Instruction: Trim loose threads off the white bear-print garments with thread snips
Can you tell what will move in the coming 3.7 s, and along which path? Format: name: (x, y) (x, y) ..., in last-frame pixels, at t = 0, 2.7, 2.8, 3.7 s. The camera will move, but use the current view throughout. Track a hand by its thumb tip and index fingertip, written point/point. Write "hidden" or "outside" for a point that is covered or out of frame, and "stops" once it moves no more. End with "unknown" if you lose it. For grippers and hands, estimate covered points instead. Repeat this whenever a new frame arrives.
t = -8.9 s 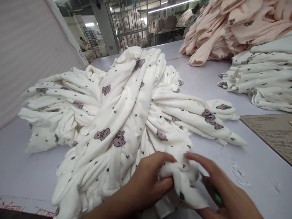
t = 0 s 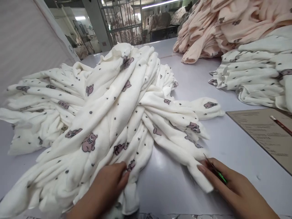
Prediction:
white bear-print garment: (173, 143) (160, 151) stops
left hand: (129, 173)/(128, 176) (181, 204)/(180, 204) (182, 208)/(180, 208) (176, 200)/(180, 206)

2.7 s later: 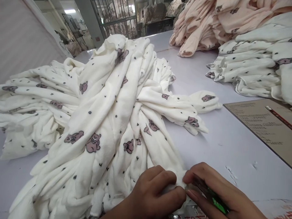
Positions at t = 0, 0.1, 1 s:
left hand: (183, 198)/(182, 198) (184, 202)/(182, 202) (178, 194)/(182, 200)

